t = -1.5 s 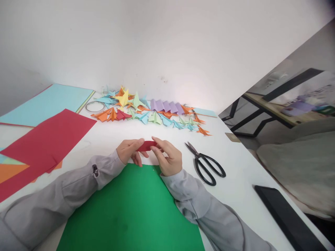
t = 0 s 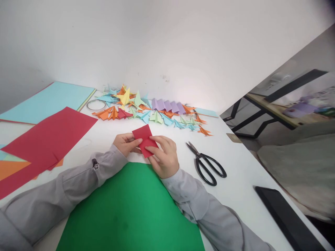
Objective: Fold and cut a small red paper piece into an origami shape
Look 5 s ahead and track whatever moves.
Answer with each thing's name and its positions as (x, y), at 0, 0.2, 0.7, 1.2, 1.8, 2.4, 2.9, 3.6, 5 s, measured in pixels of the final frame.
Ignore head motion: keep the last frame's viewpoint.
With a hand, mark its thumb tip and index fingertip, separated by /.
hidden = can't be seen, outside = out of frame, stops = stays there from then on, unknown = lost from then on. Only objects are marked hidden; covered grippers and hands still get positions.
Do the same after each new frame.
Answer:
left hand: (145, 139)/(144, 136) (145, 138)/(145, 137) (146, 141)/(145, 138) (149, 144)/(146, 138) (148, 141)/(145, 140) (147, 142)/(146, 139) (146, 144)/(143, 138) (146, 141)/(142, 136) (150, 146)/(139, 139)
right hand: (150, 152)/(146, 148) (148, 150)/(146, 147) (148, 148)/(148, 145) (149, 144)/(153, 142) (148, 143)/(149, 144) (150, 142)/(151, 142) (149, 142)/(149, 142) (152, 141)/(151, 140) (151, 141)/(150, 143)

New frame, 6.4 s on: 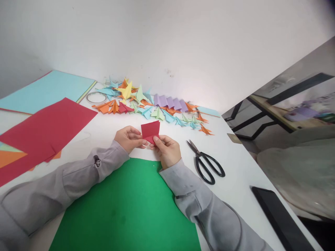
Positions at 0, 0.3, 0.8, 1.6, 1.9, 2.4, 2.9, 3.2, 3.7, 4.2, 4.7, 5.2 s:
left hand: (151, 143)/(140, 135) (150, 140)/(139, 136) (151, 142)/(149, 135) (150, 140)/(147, 138) (150, 140)/(147, 138) (149, 139)/(146, 137) (150, 141)/(147, 137) (152, 144)/(149, 134) (149, 142)/(147, 132) (152, 140)/(142, 127) (152, 143)/(149, 145) (151, 139)/(148, 145)

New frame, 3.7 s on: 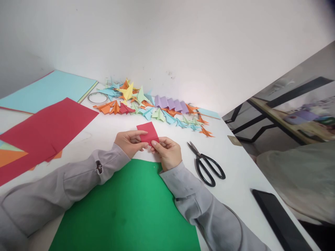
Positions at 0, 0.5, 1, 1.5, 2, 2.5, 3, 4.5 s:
left hand: (150, 143)/(148, 133) (152, 142)/(143, 128) (153, 145)/(150, 146) (152, 140)/(149, 146) (153, 144)/(150, 149) (153, 144)/(149, 152) (154, 146)/(150, 152) (151, 138)/(147, 144)
right hand: (151, 141)/(153, 141) (152, 141)/(153, 141) (152, 141)/(154, 140) (152, 140)/(154, 140) (151, 142)/(154, 142) (152, 141)/(153, 142) (152, 141)/(153, 142) (153, 137)/(159, 148)

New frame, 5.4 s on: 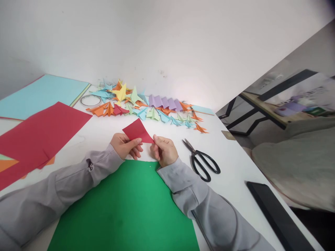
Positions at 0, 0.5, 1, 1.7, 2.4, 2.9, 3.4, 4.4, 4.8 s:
small red paper piece: (138, 132) (140, 136) (137, 135) (138, 136) (137, 131) (127, 123) (140, 130) (144, 133) (142, 132)
left hand: (145, 138)/(142, 145) (147, 144)/(143, 152) (146, 144)/(140, 152) (147, 148)/(139, 152) (145, 143)/(134, 146) (136, 134)/(125, 139) (142, 139)/(130, 141) (146, 141)/(137, 146) (142, 134)/(135, 144)
right hand: (155, 133)/(155, 149) (143, 144)/(145, 149) (142, 144)/(145, 149) (141, 147)/(146, 151) (144, 142)/(155, 148) (156, 135)/(157, 142) (147, 139)/(154, 150) (140, 146)/(142, 149) (141, 143)/(151, 158)

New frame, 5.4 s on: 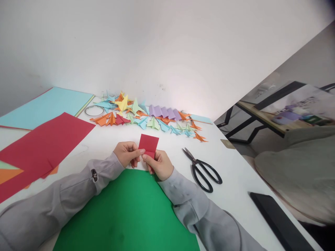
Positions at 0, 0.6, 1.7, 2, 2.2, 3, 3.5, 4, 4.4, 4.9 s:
small red paper piece: (148, 146) (143, 140) (143, 139) (142, 138) (143, 141) (143, 145) (146, 143) (147, 143) stops
left hand: (149, 152)/(138, 156) (143, 143)/(135, 150) (145, 145)/(139, 153) (144, 143)/(140, 154) (141, 140)/(138, 154) (141, 146)/(139, 134) (145, 152)/(145, 141) (148, 152)/(144, 145) (146, 152)/(145, 148) (146, 151)/(144, 149)
right hand: (141, 154)/(147, 165) (143, 149)/(149, 166) (144, 151)/(148, 162) (143, 152)/(147, 164) (141, 154)/(147, 167) (145, 158)/(141, 151) (146, 151)/(148, 153) (146, 150)/(150, 151) (147, 150)/(150, 150) (147, 151)/(148, 148)

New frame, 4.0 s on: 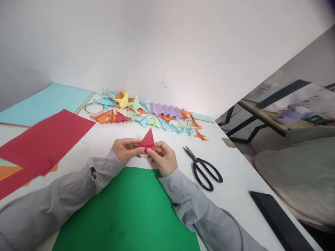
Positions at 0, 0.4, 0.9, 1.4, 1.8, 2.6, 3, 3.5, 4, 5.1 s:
left hand: (148, 150)/(145, 143) (147, 150)/(146, 146) (147, 149)/(144, 147) (146, 145)/(144, 147) (147, 147)/(146, 148) (148, 149)/(145, 151) stops

